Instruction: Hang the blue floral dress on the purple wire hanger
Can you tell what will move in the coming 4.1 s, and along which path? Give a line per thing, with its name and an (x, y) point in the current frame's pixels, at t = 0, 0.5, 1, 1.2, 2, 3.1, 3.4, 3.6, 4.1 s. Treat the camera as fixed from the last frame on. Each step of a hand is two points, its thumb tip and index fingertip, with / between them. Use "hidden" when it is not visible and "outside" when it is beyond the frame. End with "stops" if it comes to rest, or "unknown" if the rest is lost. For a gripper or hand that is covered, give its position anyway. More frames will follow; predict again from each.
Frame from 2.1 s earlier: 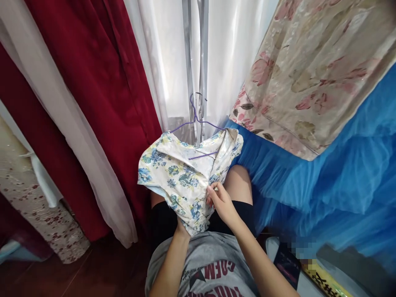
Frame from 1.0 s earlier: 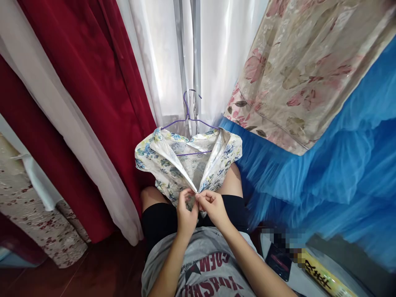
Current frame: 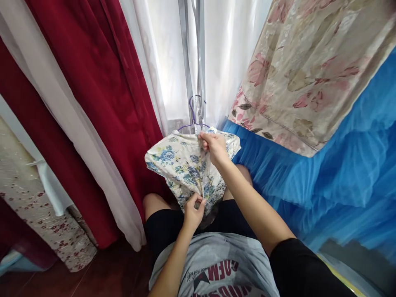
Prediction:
blue floral dress: (191, 167) (200, 172) (198, 174) (195, 176) (205, 187) (221, 180) (201, 181) (204, 176) (197, 165)
left hand: (204, 198)/(202, 203) (188, 160)/(188, 151) (195, 144)/(195, 146) (173, 121)/(175, 128) (188, 174)/(190, 176) (193, 188)/(199, 184) (171, 175)/(172, 178) (161, 173)/(163, 175) (154, 137)/(160, 134)
right hand: (197, 129)/(200, 139) (200, 147)/(204, 157) (197, 151)/(202, 158) (196, 158)/(202, 164) (214, 178)/(215, 188) (241, 133)/(246, 136) unknown

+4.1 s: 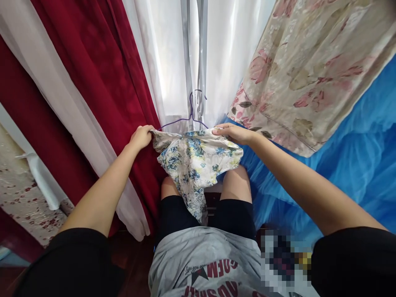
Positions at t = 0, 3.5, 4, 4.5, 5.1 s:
blue floral dress: (195, 163) (190, 165) (199, 167) (198, 168) (204, 170)
purple wire hanger: (191, 122) (205, 113) (207, 124) stops
right hand: (212, 133)/(212, 136) (209, 147)/(209, 123) (200, 179)/(200, 164) (211, 173)/(211, 178) (209, 181)/(212, 189)

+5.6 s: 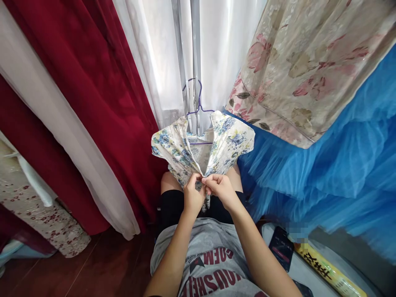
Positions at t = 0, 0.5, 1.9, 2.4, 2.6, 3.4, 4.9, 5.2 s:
blue floral dress: (201, 157) (195, 157) (208, 159) (218, 154) (225, 150) (216, 204) (200, 169) (204, 166)
left hand: (205, 181)/(204, 182) (203, 189)/(204, 189) (155, 150)/(154, 155) (195, 156)/(197, 161) (226, 168)/(229, 172) (210, 172)/(227, 186) (180, 123)/(177, 129) (180, 125)/(175, 133)
right hand: (203, 178)/(208, 187) (203, 131)/(207, 139) (201, 166)/(205, 172) (230, 167)/(234, 170) (221, 166)/(220, 166) (222, 202)/(214, 195) (218, 145)/(218, 139) (234, 136)/(244, 118)

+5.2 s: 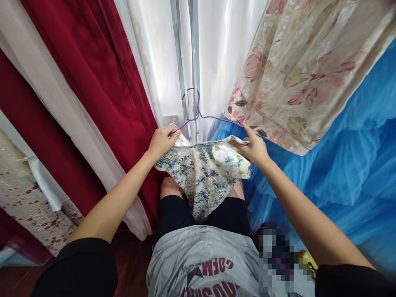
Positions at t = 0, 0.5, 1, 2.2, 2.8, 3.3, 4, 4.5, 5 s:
blue floral dress: (203, 172) (207, 169) (204, 164) hidden hidden (187, 173) (193, 168) (190, 165) (188, 168)
purple wire hanger: (199, 123) (195, 121) (195, 121) hidden hidden (185, 127) stops
left hand: (180, 132)/(174, 139) (161, 131)/(164, 137) (154, 140)/(159, 142) unknown
right hand: (232, 142)/(242, 125) (232, 129)/(227, 135) (229, 138)/(222, 138) (325, 274)/(253, 244) (248, 216)/(227, 214) (202, 186)/(203, 189) (199, 190)/(203, 198) (196, 153)/(198, 161) (188, 131)/(189, 138)

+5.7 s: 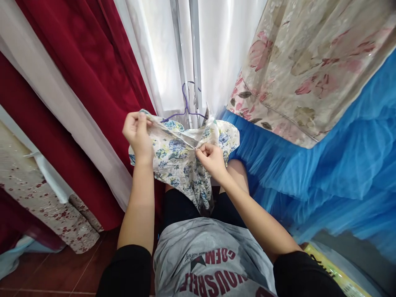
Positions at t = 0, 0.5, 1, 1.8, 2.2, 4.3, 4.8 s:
blue floral dress: (189, 161) (198, 180) (197, 197) (203, 189) (210, 173) (182, 172) (157, 206)
purple wire hanger: (187, 116) (187, 116) (187, 116) (187, 116) (187, 116) (142, 134) (165, 161)
left hand: (141, 111)/(144, 120) (163, 162)/(164, 167) (208, 173)/(208, 175) (165, 182)/(161, 183) (183, 175)/(178, 179) (141, 124)/(148, 129) (198, 132)/(200, 130)
right hand: (197, 151)/(202, 157) (202, 175)/(208, 181) (201, 194)/(193, 196) (229, 167)/(225, 165) (230, 120)/(233, 121) (201, 149)/(199, 161) (201, 176)/(196, 146)

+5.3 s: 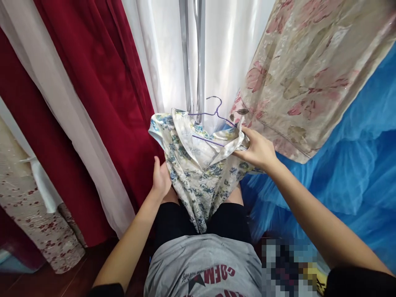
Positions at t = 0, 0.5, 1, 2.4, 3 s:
blue floral dress: (201, 169) (193, 177) (199, 178) (201, 169) (203, 175)
purple wire hanger: (214, 123) (198, 131) (206, 128) stops
left hand: (161, 156)/(178, 157) (187, 195)/(184, 187) (190, 212)/(189, 203) (203, 200)/(205, 199) (204, 138)/(201, 142)
right hand: (231, 149)/(237, 127) (229, 158)/(225, 132) (203, 196)/(205, 204) (209, 136)/(208, 143) (205, 146)/(206, 153)

